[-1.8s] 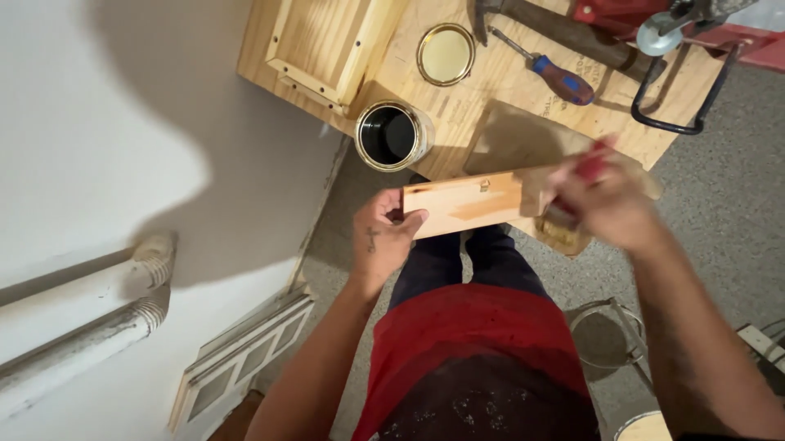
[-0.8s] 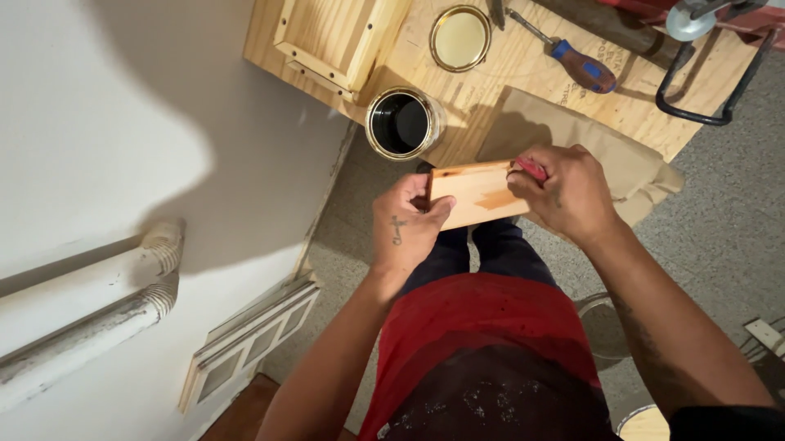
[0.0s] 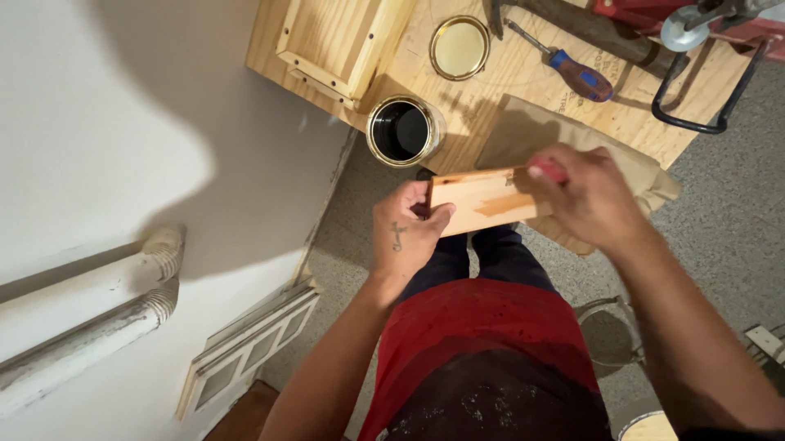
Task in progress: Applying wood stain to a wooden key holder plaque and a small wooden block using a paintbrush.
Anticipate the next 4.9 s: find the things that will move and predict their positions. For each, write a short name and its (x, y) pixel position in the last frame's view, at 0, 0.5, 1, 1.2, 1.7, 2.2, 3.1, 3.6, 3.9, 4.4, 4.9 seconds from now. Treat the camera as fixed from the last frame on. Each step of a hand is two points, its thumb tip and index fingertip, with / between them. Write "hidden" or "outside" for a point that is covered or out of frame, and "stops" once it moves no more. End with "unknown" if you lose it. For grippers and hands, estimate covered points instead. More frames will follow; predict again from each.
small rectangular wooden block: (493, 200) (495, 199) (497, 200) (497, 200) (498, 198) (501, 196) (500, 198) (495, 199) (496, 200) (487, 202) (479, 208)
red-handled paintbrush: (545, 172) (606, 155) (575, 140) (583, 135) (581, 140) (571, 141) (592, 138) (563, 231) (549, 227) (532, 226) (518, 216)
left hand: (452, 207)/(440, 189) (444, 207)/(435, 191) (443, 208)/(437, 192) (443, 208)/(435, 191) (445, 203)/(441, 185) (445, 201)/(443, 184) (451, 199)/(442, 180) (447, 207)/(425, 201) (451, 211)/(427, 202) (445, 217)/(428, 209) (442, 226)/(427, 219)
right hand: (525, 179)/(529, 171) (589, 174)/(584, 156) (562, 157)/(551, 153) (567, 160)/(554, 148) (588, 150)/(562, 153) (568, 156)/(553, 159) (580, 150)/(572, 144) (551, 233)/(550, 228) (538, 229)/(536, 216) (529, 222)/(527, 218) (521, 221)/(521, 207)

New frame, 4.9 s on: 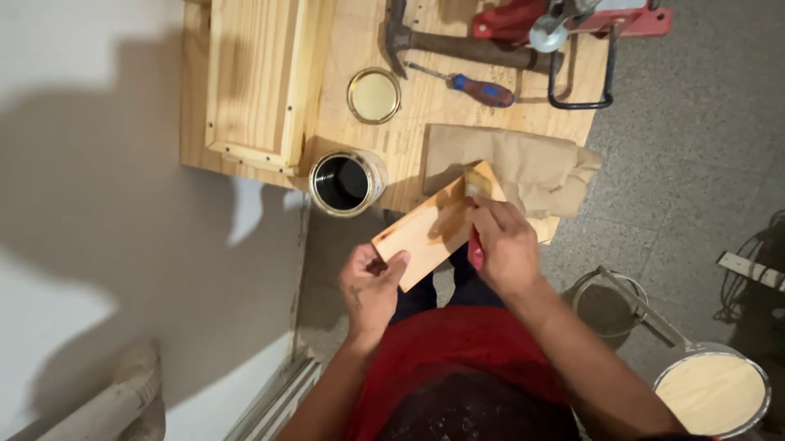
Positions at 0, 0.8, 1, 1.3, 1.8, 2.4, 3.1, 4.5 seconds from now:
red-handled paintbrush: (475, 222) (497, 234) (498, 235) (516, 225) (505, 251) (486, 269) (479, 271) (332, 171)
left hand: (409, 252)/(393, 250) (411, 262)/(395, 262) (411, 263)/(395, 263) (412, 263)/(396, 264) (412, 264)/(397, 265) (412, 260)/(396, 264) (403, 256)/(387, 260) (388, 253)/(386, 250)
right hand: (479, 226)/(474, 213) (493, 247)/(489, 228) (491, 242)/(488, 233) (493, 227)/(501, 240) (494, 247)/(494, 250) (480, 262)/(481, 266) (474, 269)/(476, 273) (318, 176)/(326, 174)

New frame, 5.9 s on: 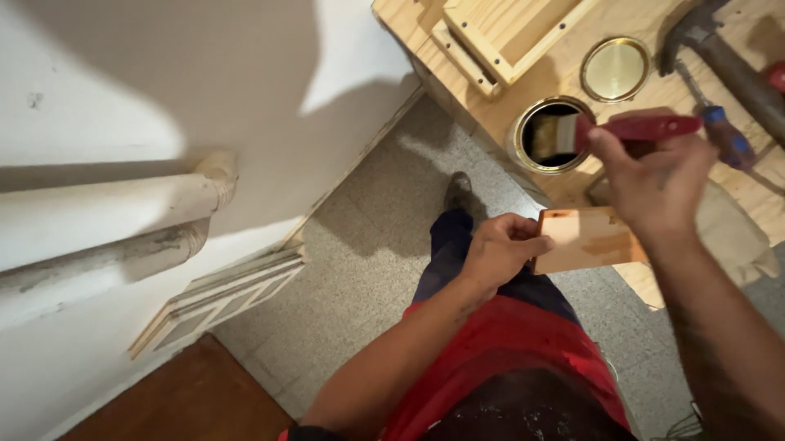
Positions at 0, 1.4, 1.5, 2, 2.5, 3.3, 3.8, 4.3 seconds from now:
small rectangular wooden block: (595, 239) (630, 238) (628, 238) (622, 241) (610, 245) (608, 246) (597, 247) (610, 246)
red-handled paintbrush: (610, 131) (629, 283) (605, 288) (597, 289) (594, 278) (599, 288) (644, 312) (630, 303)
left hand: (551, 242)/(539, 237) (558, 253)/(554, 243) (559, 254)/(555, 244) (556, 255)/(549, 246) (539, 260)/(539, 251) (541, 263)/(536, 257) (534, 264)/(528, 254) (549, 265)/(541, 255)
right hand: (598, 128)/(608, 127) (621, 293)/(613, 290) (607, 289)/(604, 286) (602, 293)/(596, 283) (586, 291)/(587, 269) (597, 297)/(592, 281) (624, 333)/(624, 308) (607, 343)/(609, 302)

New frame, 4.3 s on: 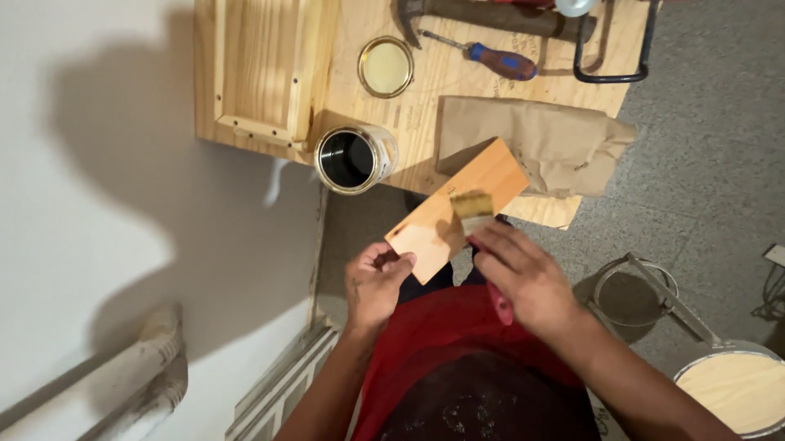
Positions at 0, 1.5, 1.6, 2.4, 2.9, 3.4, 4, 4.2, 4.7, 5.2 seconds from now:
small rectangular wooden block: (457, 211) (460, 213) (460, 212) (459, 219) (468, 197) (463, 192) stops
red-handled paintbrush: (486, 255) (475, 275) (464, 276) (530, 242) (594, 210) (523, 260) (543, 245) (561, 238) (507, 282) (560, 236)
left hand: (415, 257)/(407, 252) (416, 263)/(408, 254) (419, 265)/(411, 253) (419, 264)/(409, 249) (421, 245)/(414, 235) (416, 235)/(401, 228) stops
right hand: (478, 304)/(475, 261) (470, 297)/(460, 278) (462, 293)/(453, 273) (517, 243)/(525, 244) (577, 204)/(592, 216) (506, 251)/(523, 255) (517, 240)/(537, 245) (524, 234)/(542, 242) (489, 269)/(508, 271) (528, 232)/(547, 240)

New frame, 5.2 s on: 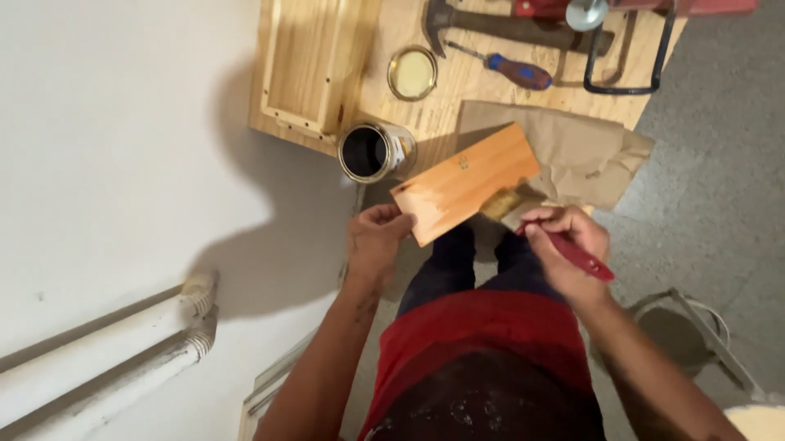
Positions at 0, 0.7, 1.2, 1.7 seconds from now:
red-handled paintbrush: (547, 234) (541, 230) (523, 237) (481, 261)
right hand: (516, 228)/(534, 237) (508, 232)/(518, 236) (491, 236)/(503, 241) (461, 256)/(466, 259)

